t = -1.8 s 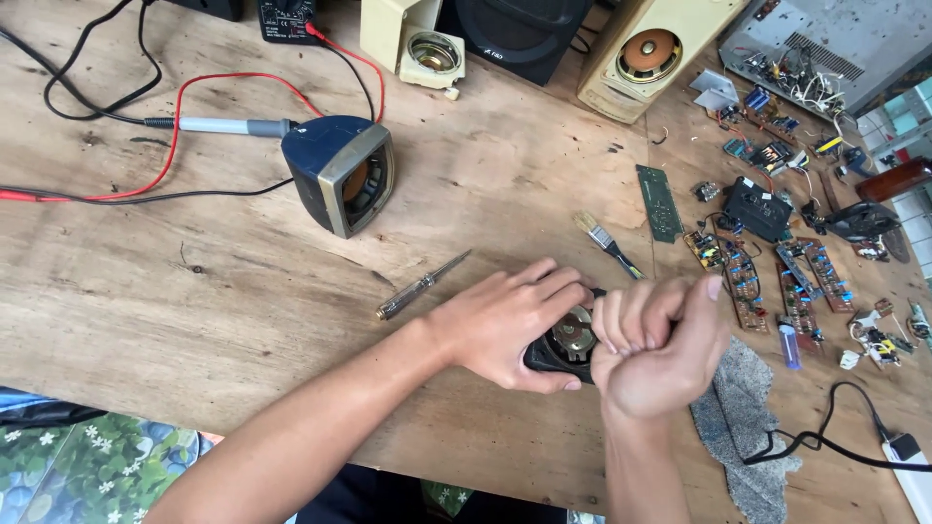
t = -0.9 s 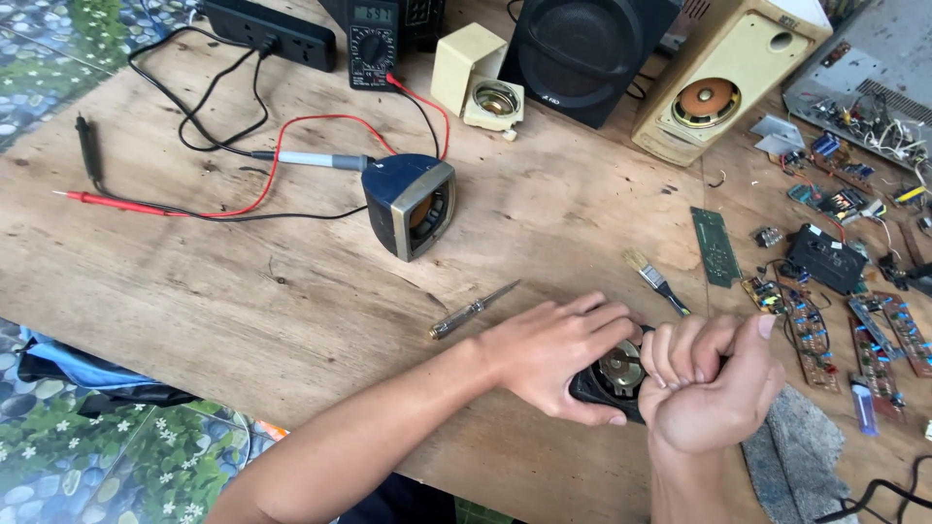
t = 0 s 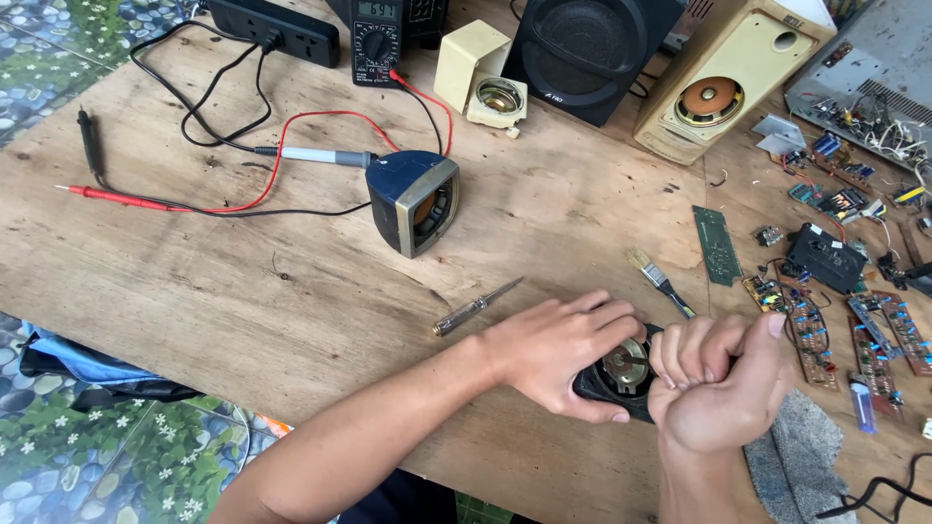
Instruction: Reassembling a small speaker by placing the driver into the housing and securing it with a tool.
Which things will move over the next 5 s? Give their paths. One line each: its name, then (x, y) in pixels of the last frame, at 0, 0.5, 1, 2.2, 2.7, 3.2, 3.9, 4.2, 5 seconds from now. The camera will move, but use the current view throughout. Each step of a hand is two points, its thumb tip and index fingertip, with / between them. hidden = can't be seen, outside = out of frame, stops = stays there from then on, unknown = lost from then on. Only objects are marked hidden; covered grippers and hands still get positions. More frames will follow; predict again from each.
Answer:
black-handled screwdriver: (644, 362) (649, 359) (643, 355) (646, 361) (647, 364) (647, 364) (651, 362) (642, 363) (701, 334)
left hand: (625, 423)/(630, 338) (622, 421)/(629, 337) (621, 423)/(627, 338) (615, 442)/(626, 342) (618, 437)/(626, 344) stops
right hand: (777, 317)/(716, 379) (804, 314)/(735, 383) (777, 302)/(713, 368) (768, 295)/(708, 367) (766, 295)/(707, 370) (760, 292)/(710, 365) (776, 290)/(719, 366) (753, 287)/(707, 361) (744, 288)/(701, 323)

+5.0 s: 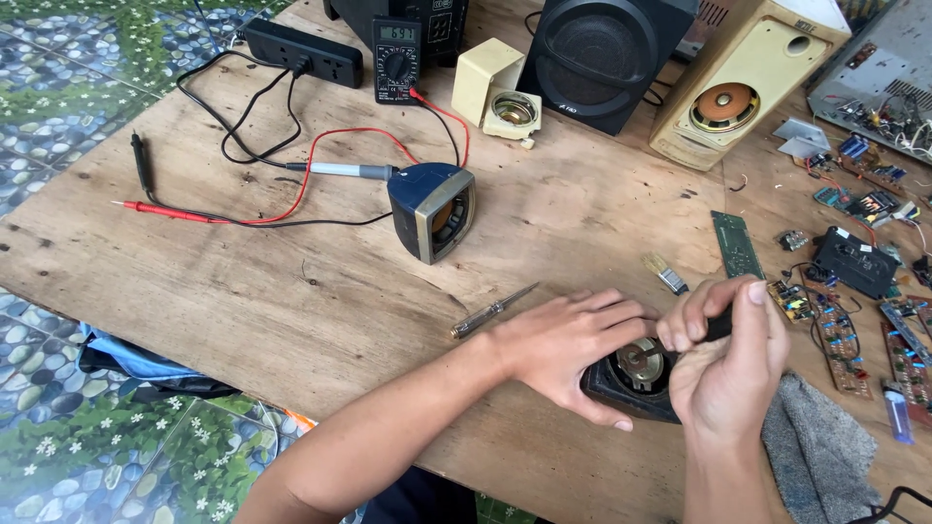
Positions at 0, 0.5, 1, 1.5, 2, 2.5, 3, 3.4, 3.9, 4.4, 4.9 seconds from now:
black-handled screwdriver: (711, 329) (659, 316) (706, 311) (715, 321) (708, 323) (709, 324) (703, 337) (702, 336) (738, 331) (694, 332) (696, 331)
left hand: (626, 431)/(649, 332) (628, 414)/(634, 332) (638, 406)/(640, 326) (634, 412)/(646, 331) stops
right hand: (751, 283)/(711, 319) (665, 256)/(654, 292) (686, 296)/(689, 298) (693, 308)/(674, 317) (686, 308)/(671, 318) (683, 307)/(668, 318) (673, 318)/(665, 327) (677, 318)/(666, 328) (711, 320)/(695, 324) (662, 327)/(661, 328) (661, 323)/(665, 327)

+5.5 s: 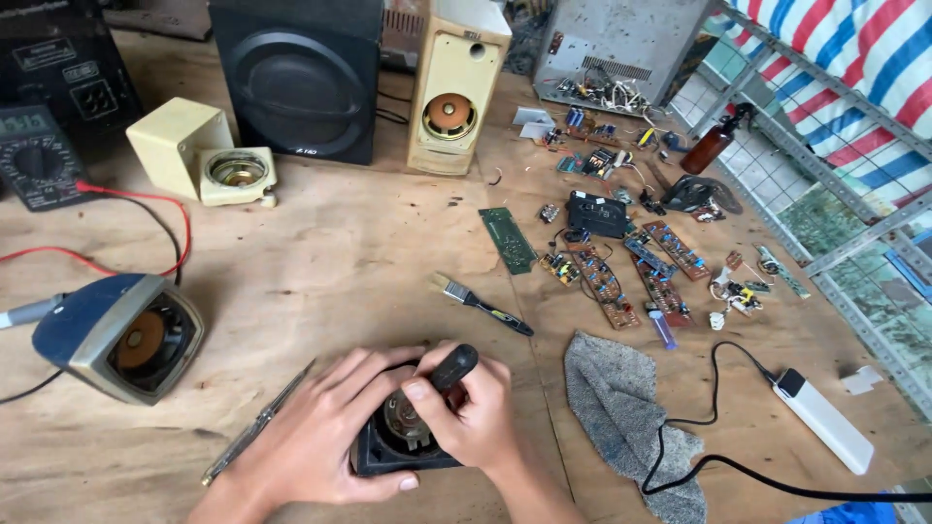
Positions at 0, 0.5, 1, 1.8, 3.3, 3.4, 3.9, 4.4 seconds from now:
black-handled screwdriver: (444, 376) (446, 377) (468, 386) (447, 372) (432, 387) (430, 388) (424, 372) (431, 356)
right hand: (412, 378)/(422, 378) (412, 380)/(419, 380) (438, 380)/(442, 379) (412, 384)/(444, 367) (423, 405)/(402, 383) (410, 403)/(415, 392) (423, 386)/(416, 372) (423, 376)/(423, 364)

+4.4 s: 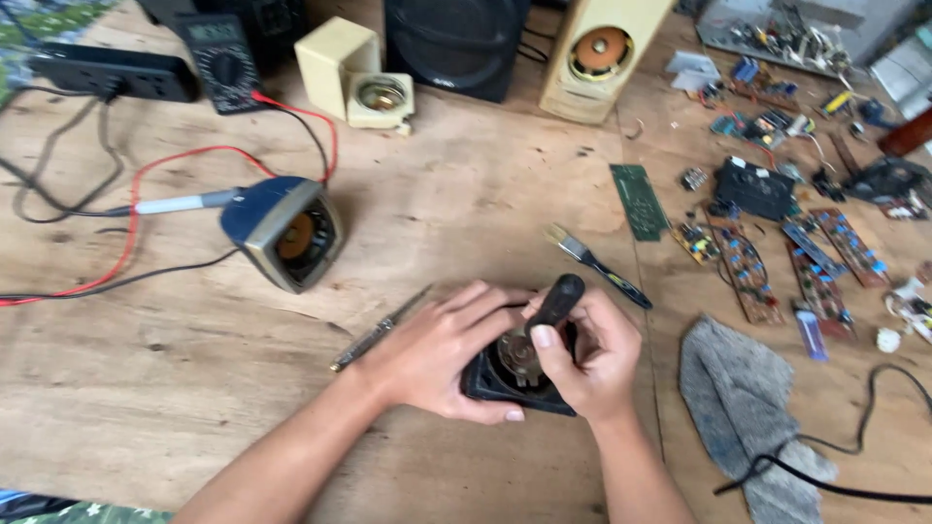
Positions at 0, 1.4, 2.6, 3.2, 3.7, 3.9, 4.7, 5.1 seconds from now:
black-handled screwdriver: (552, 307) (564, 302) (574, 294) stops
right hand: (541, 325)/(541, 313) (546, 314)/(561, 305) (557, 309)/(566, 298) (551, 308)/(559, 297) (552, 306)/(564, 295) (550, 305)/(561, 295) (552, 309)/(565, 300) (551, 311)/(566, 301)

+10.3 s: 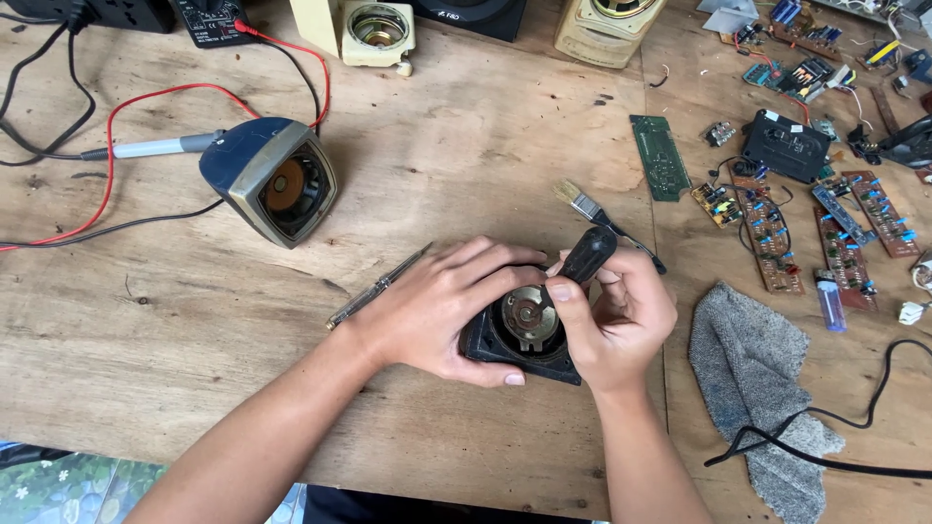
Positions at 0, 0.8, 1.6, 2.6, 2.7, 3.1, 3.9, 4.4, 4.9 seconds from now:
black-handled screwdriver: (581, 262) (572, 263) (587, 260) (583, 265) (603, 263) (587, 256) (576, 246) stops
right hand: (558, 277)/(579, 261) (551, 276)/(570, 263) (566, 275)/(588, 259) (564, 275)/(585, 263) (582, 276)/(601, 261) (566, 277)/(586, 263) (562, 255)/(577, 246) (563, 251)/(576, 241) (564, 256)/(581, 249)

